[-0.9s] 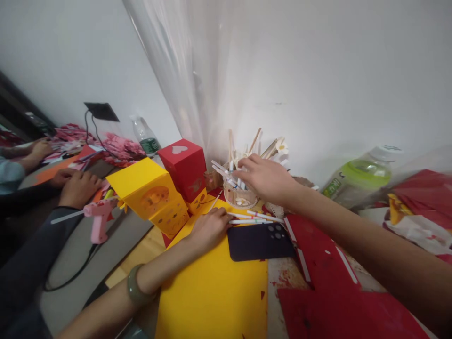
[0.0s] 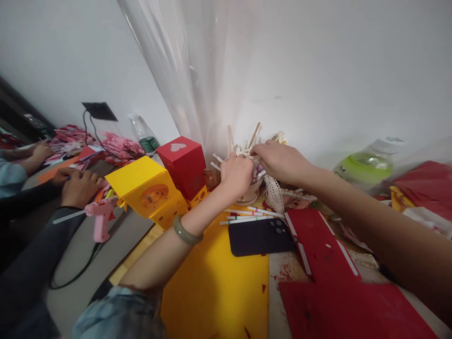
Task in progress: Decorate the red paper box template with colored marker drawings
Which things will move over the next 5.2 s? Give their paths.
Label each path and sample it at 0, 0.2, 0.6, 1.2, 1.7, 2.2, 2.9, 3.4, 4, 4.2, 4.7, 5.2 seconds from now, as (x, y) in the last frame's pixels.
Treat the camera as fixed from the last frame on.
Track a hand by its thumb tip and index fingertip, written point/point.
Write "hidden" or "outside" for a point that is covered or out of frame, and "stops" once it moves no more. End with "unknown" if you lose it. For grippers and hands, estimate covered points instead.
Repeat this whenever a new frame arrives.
white marker with black band: hidden hidden hidden (394, 107) hidden hidden outside outside outside outside outside outside
left hand: (246, 167)/(248, 171) (251, 165)/(250, 163) (254, 166)/(250, 158) (313, 106)/(310, 101) outside outside outside outside outside stops
right hand: (261, 158)/(254, 157) (266, 156)/(255, 154) (310, 173)/(290, 170) (389, 275)/(357, 255) outside outside outside outside outside outside outside outside

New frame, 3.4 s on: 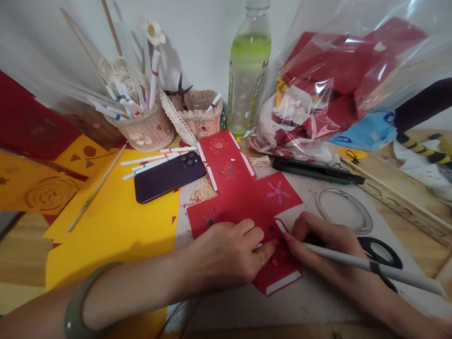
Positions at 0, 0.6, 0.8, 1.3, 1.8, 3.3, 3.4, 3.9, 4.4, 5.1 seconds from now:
white marker with black band: (357, 263) (362, 267) (359, 268) (363, 268) (363, 268) (401, 261) (407, 264) (380, 315) (365, 309) (364, 308)
left hand: (262, 250)/(269, 244) (262, 250)/(266, 246) (263, 251)/(265, 246) (262, 251)/(266, 246) (262, 251)/(264, 248) (256, 253)/(250, 252) (254, 267)/(242, 270) (263, 294)/(275, 274) (262, 283)/(269, 268) (264, 284)/(274, 266)
right hand: (286, 234)/(302, 252) (287, 238)/(305, 257) (287, 238)/(302, 257) (287, 239)/(305, 259) (290, 238)/(309, 258) (322, 220)/(345, 236) (324, 228)/(346, 243) (292, 265)/(315, 287) (285, 261)/(304, 282) (288, 262)/(308, 282)

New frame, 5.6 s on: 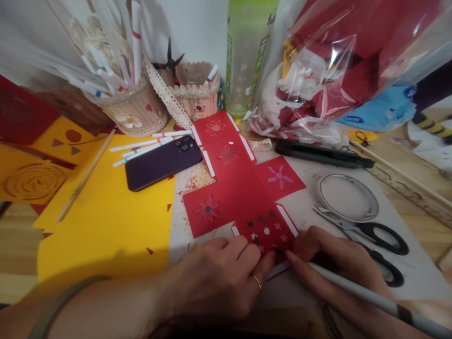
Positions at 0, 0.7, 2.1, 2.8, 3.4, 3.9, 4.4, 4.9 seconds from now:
white marker with black band: (367, 295) (376, 295) (401, 277) (383, 277) (384, 277) (378, 277) (379, 280) (383, 279)
left hand: (262, 270)/(273, 251) (263, 273)/(269, 255) (261, 270)/(278, 248) (269, 265)/(285, 242) stops
right hand: (286, 250)/(306, 272) (290, 249)/(315, 273) (312, 235)/(339, 253) (304, 236)/(321, 259) (301, 234)/(322, 258) (297, 237)/(320, 259) (299, 238)/(321, 260) (301, 238)/(327, 263)

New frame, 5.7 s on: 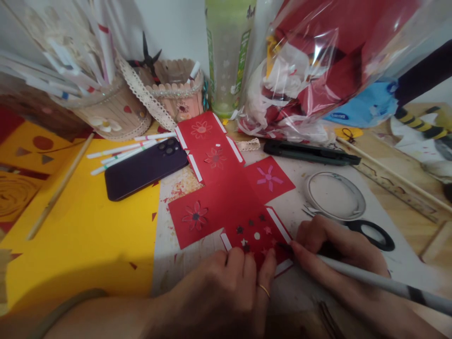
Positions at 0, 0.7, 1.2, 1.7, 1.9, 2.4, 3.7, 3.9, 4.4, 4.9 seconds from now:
white marker with black band: (374, 280) (401, 319) (363, 298) (363, 289) (360, 285) (357, 286) (358, 286) (358, 287) (350, 296) (347, 298)
left hand: (258, 275)/(272, 249) (237, 334)/(234, 307) (238, 289)/(250, 256) (237, 284)/(250, 259) (213, 278)/(231, 279) (232, 254)/(245, 257) (246, 244)/(250, 243) (245, 244)/(251, 243) (246, 244)/(247, 241) (238, 267)/(239, 262)
right hand: (290, 238)/(314, 261) (294, 263)/(320, 283) (279, 249)/(305, 272) (279, 246)/(301, 269) (280, 244)/(300, 263) (275, 243)/(294, 262) (277, 244)/(295, 263) (277, 242)/(294, 261) (272, 255)/(290, 275) (268, 259)/(286, 279)

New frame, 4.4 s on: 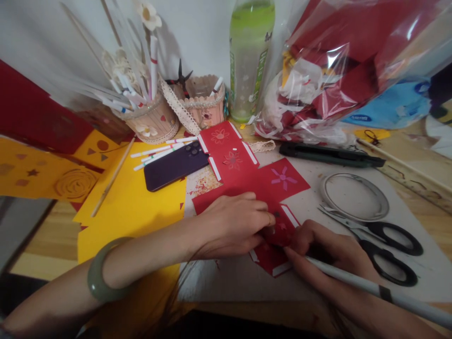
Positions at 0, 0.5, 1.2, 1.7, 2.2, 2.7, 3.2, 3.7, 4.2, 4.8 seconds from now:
red paper box template: (250, 190) (250, 190) (250, 190) (250, 190) (250, 190) (250, 190) (250, 190) (250, 190) (250, 190) (246, 208)
white marker with black band: (362, 283) (358, 286) (354, 286) (355, 286) (360, 287) (358, 286) (387, 267) (352, 271) (330, 273) outside
left hand: (262, 237)/(263, 234) (254, 254)/(255, 252) (251, 258)/(252, 255) (251, 256)/(250, 255) (253, 255)/(250, 254) (252, 257)/(254, 254) (247, 257)/(258, 251) (216, 260)/(231, 260) (230, 274)/(231, 234) (262, 303)/(258, 263)
right hand: (286, 246)/(303, 263) (283, 249)/(299, 267) (280, 249)/(296, 269) (280, 250)/(298, 269) (282, 250)/(303, 271) (282, 248)/(299, 270) (329, 230)/(351, 249) unknown

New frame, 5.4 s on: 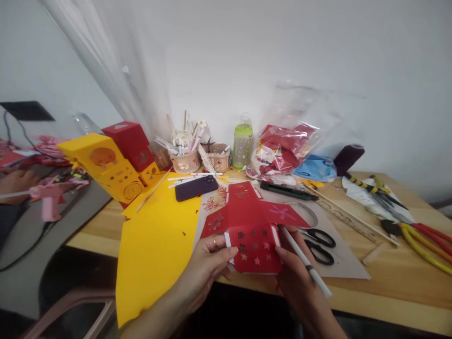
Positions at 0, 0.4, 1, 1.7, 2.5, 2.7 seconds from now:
red paper box template: (248, 213) (247, 218) (240, 210) stops
white marker with black band: (305, 262) (298, 266) (292, 265) (292, 268) (287, 273) (288, 277)
left hand: (241, 245)/(243, 247) (236, 253)/(239, 252) (228, 248)/(227, 250) (226, 249)/(227, 249) (229, 250)/(234, 247) (229, 250)/(234, 245)
right hand: (274, 241)/(278, 220) (266, 245)/(271, 213) (264, 250)/(265, 231) (263, 247)/(267, 231) (259, 255)/(256, 231) (257, 256)/(258, 235)

